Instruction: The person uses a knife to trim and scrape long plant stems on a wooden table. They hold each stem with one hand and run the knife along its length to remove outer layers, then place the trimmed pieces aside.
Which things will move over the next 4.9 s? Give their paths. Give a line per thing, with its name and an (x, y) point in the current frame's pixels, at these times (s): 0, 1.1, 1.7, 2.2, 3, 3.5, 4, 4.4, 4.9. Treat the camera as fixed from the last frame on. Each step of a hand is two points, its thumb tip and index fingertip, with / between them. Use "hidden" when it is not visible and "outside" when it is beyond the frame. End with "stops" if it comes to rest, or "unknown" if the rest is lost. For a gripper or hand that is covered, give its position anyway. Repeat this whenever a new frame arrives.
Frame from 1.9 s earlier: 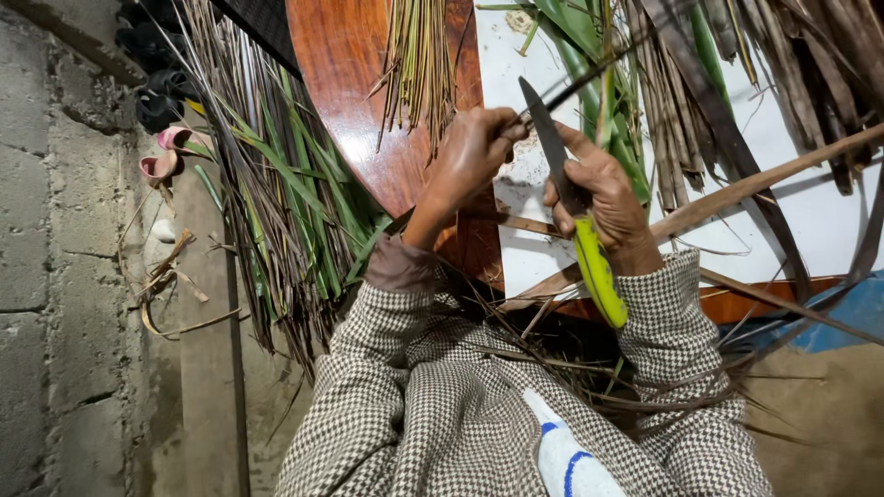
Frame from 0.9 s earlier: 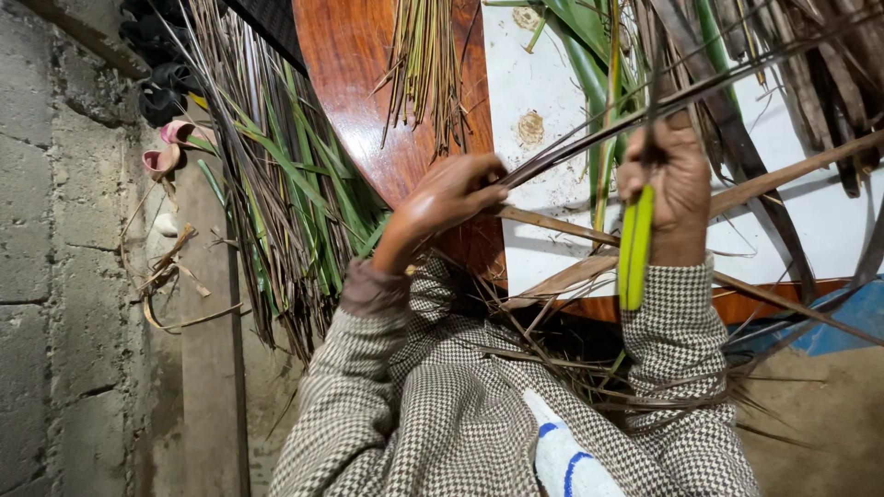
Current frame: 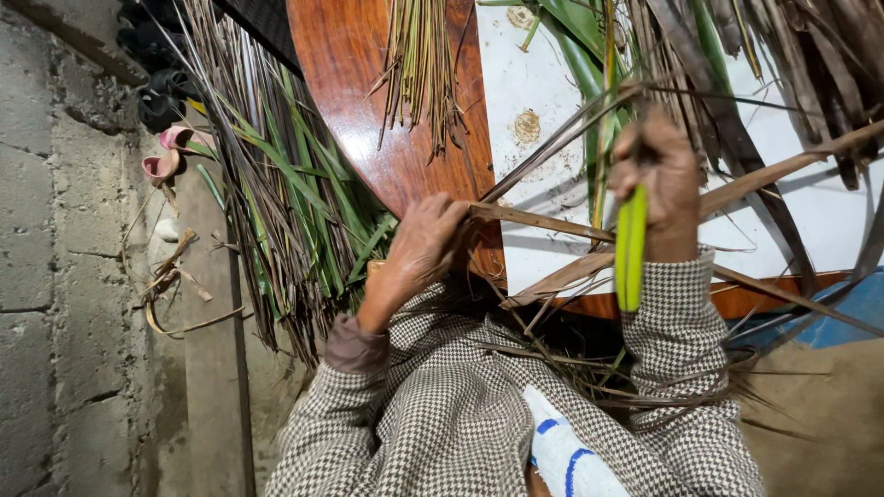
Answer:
knife with lime-green handle: (635, 186) (644, 110) (680, 108) (647, 122) (645, 138) (676, 142) (647, 137) (668, 127) (692, 120)
long brown palm leaf stem: (608, 105) (606, 72) (623, 95) (611, 76) (598, 68) (590, 71) (622, 96) (609, 118) (607, 113)
left hand: (467, 229)/(472, 211) (584, 123)/(590, 115) (583, 135)/(581, 124) (595, 88)/(595, 87) (579, 40)/(588, 44) (581, 29)/(580, 38) (618, 110)/(624, 108) (581, 124)/(584, 127) (547, 128)/(549, 136)
right hand: (643, 119)/(629, 94) (636, 64)/(637, 72) (685, 52)/(684, 61) (637, 75)/(635, 81) (639, 87)/(635, 76) (629, 89)/(703, 62) (658, 66)/(647, 60) (680, 53)/(677, 49) (718, 58)/(711, 60)

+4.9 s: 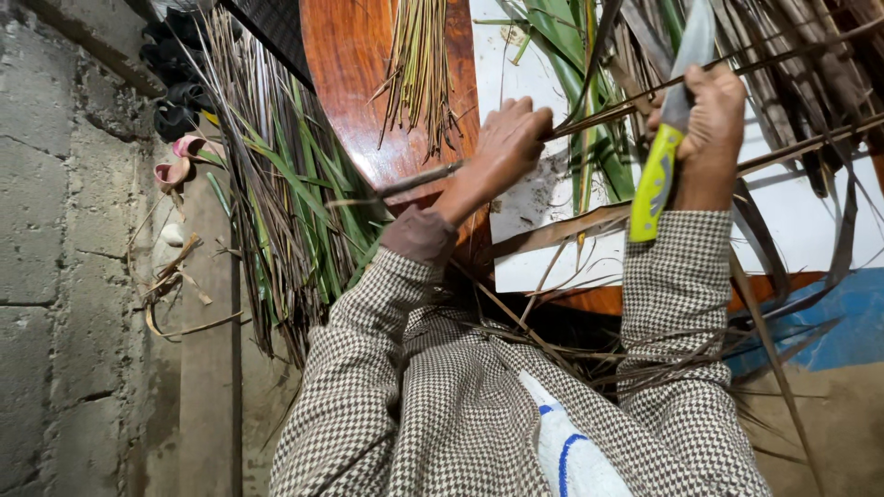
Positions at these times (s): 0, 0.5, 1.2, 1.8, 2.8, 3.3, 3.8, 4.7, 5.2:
knife with lime-green handle: (671, 124) (700, 126) (622, 148) (596, 140) (630, 140) (648, 132) (657, 127) (659, 137) (639, 146)
long brown palm leaf stem: (594, 117) (594, 113) (596, 75) (604, 67) (621, 77) (632, 80) (634, 77) (644, 84) (638, 85)
grey-brown leaf strip: hidden hidden hidden hidden hidden hidden (564, 84) (538, 80) (538, 80)
left hand: (538, 131)/(540, 139) (483, 135)/(510, 123) (530, 110)/(543, 102) (531, 126)/(549, 107) (545, 131)/(545, 136) (554, 123)/(566, 129) (529, 116)/(535, 155) (550, 156)/(537, 176) (565, 143)/(560, 160)
right hand: (693, 67)/(687, 70) (726, 63)/(719, 70) (609, 106)/(637, 56) (568, 129)/(592, 77) (572, 108)/(603, 111) (598, 97)/(616, 104) (614, 88)/(636, 110) (605, 109)/(621, 112) (582, 141)/(612, 121)

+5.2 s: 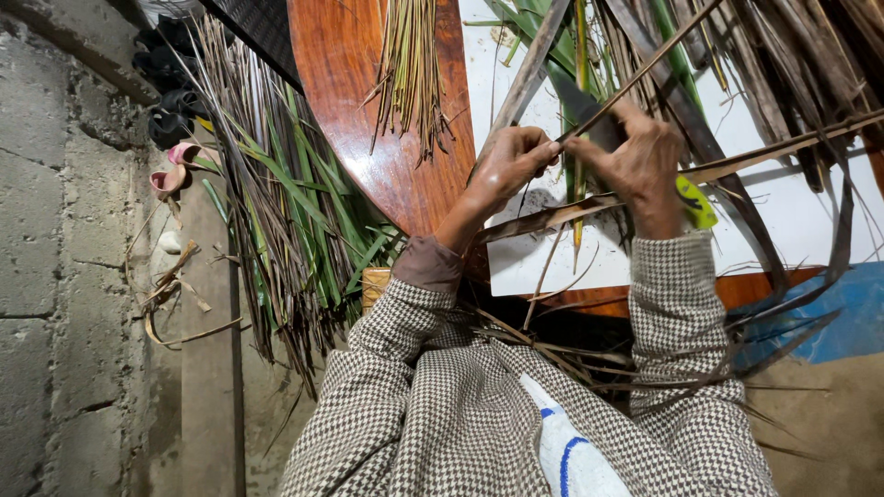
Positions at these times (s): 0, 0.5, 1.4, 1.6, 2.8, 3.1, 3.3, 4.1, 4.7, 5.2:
knife with lime-green handle: (631, 146) (624, 161) (619, 172) (616, 170) (611, 168) (605, 163) (591, 156) (583, 133) (612, 144) (629, 163)
long brown palm leaf stem: (628, 86) (626, 92) (609, 98) (605, 101) (606, 105) (577, 103) (557, 88) (565, 74) (589, 75) (565, 65)
long tan leaf strip: (711, 171) (711, 171) (711, 171) (711, 171) (724, 161) (744, 162) (744, 215) hidden hidden hidden
grey-brown leaf strip: (522, 86) (522, 86) (522, 86) (522, 86) (710, 83) (787, 143) (788, 208) hidden hidden hidden
left hand: (557, 145)/(553, 162) (550, 127)/(557, 136) (572, 143)/(576, 125) (501, 122)/(513, 105) (602, 153)/(605, 124) (634, 182)/(644, 169) (646, 212)/(660, 210) (590, 263)/(621, 246) (549, 143)/(537, 142) (532, 120)/(533, 128)
right hand: (574, 142)/(604, 121) (567, 140)/(588, 136) (571, 138)/(592, 167) (567, 143)/(597, 168) (547, 151)/(572, 168) (537, 149)/(574, 160) (516, 144)/(557, 159) (523, 118)/(548, 126) (545, 111)/(568, 131) (556, 132)/(594, 157)

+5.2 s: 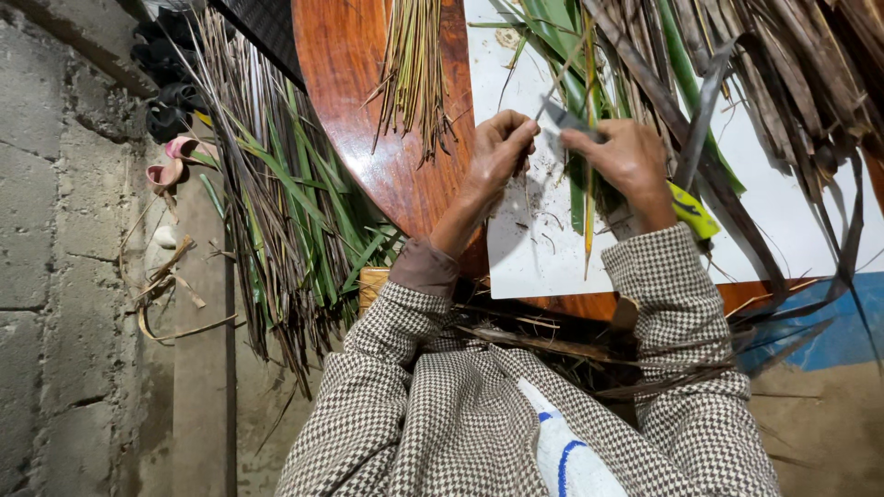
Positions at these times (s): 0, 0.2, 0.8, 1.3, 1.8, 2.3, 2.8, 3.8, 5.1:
knife with lime-green handle: (628, 166) (626, 141) (592, 179) (584, 179) (567, 189) (566, 192) (565, 191) (575, 192) (617, 169)
long brown palm leaf stem: (566, 66) (564, 64) (597, 77) (616, 80) (607, 80) (609, 73) (628, 68) (632, 83) (616, 102)
left hand: (533, 121)/(534, 129) (531, 121)/(535, 128) (556, 145)/(553, 152) (518, 151)/(521, 160) (545, 135)/(551, 127) (543, 126)/(541, 127) (533, 128)/(533, 130) (544, 141)/(541, 143) (537, 162)/(536, 173)
right hand: (556, 134)/(593, 159) (586, 138)/(613, 121) (593, 139)/(582, 107) (582, 135)/(574, 107) (557, 144)/(551, 108) (561, 154)/(551, 111) (555, 162)/(547, 121) (557, 161)/(553, 132) (607, 131)/(608, 109)

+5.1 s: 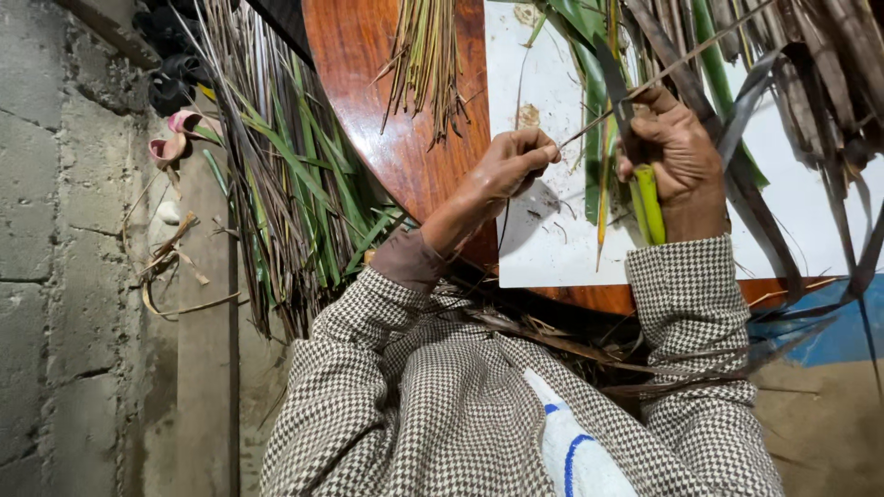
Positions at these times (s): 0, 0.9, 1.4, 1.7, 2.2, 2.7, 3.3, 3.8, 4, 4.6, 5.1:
knife with lime-green handle: (638, 159) (641, 160) (599, 170) (604, 170) (632, 160) (645, 157) (618, 155) (610, 187) (625, 196) (608, 184) (604, 153)
long brown palm leaf stem: (642, 87) (648, 86) (637, 69) (638, 74) (635, 85) (637, 94) (627, 93) (578, 63) (574, 59) (583, 90) (590, 98)
left hand: (554, 149)/(553, 160) (551, 142)/(547, 153) (579, 103)/(583, 109) (572, 118)/(580, 120) (553, 149)/(555, 161) (529, 174)/(530, 187) (546, 131)/(572, 110) (545, 78)/(547, 77) (537, 83)/(542, 78) (543, 103)/(547, 110) (547, 127)/(548, 134)
right hand: (630, 118)/(632, 94) (636, 113)/(639, 84) (589, 131)/(591, 103) (594, 132)/(595, 106) (627, 117)/(631, 99) (643, 106)/(645, 94) (614, 116)/(617, 97) (605, 148)/(605, 132) (624, 159)/(630, 144) (605, 142)/(603, 128) (592, 110)/(593, 92)

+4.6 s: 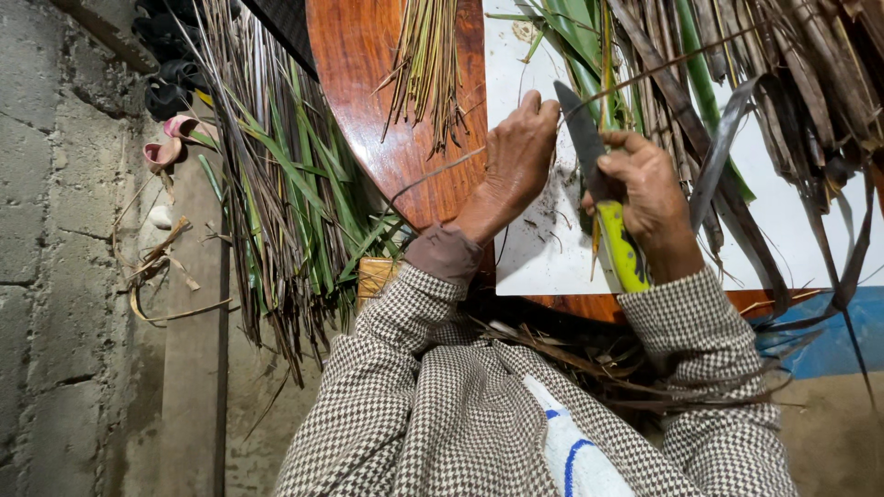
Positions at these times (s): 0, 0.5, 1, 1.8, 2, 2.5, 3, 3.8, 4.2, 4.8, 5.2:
knife with lime-green handle: (604, 196) (600, 166) (652, 146) (598, 207) (595, 207) (592, 187) (611, 174) (591, 181) (597, 187) (608, 178) (577, 194)
long brown palm leaf stem: (580, 106) (587, 114) (574, 133) (527, 98) (532, 99) (576, 126) (547, 150) (569, 139) (574, 139) (537, 149) (561, 143)
left hand: (541, 118)/(546, 124) (546, 141)/(546, 147) (492, 180)/(493, 181) (516, 101)/(511, 118) (517, 102)/(518, 116) (549, 146)/(552, 150) (498, 174)/(506, 179) (545, 159)/(541, 159) (561, 154)/(564, 153) (514, 174)/(514, 172) (544, 152)/(545, 156)
right hand: (601, 156)/(599, 143) (589, 126)/(590, 108) (653, 102)/(656, 98) (588, 173)/(590, 162) (583, 174)/(586, 159) (585, 149)/(585, 125) (597, 134)/(597, 127) (584, 140)/(588, 133) (584, 143)/(587, 134) (601, 141)/(602, 124) (564, 157)/(560, 134)

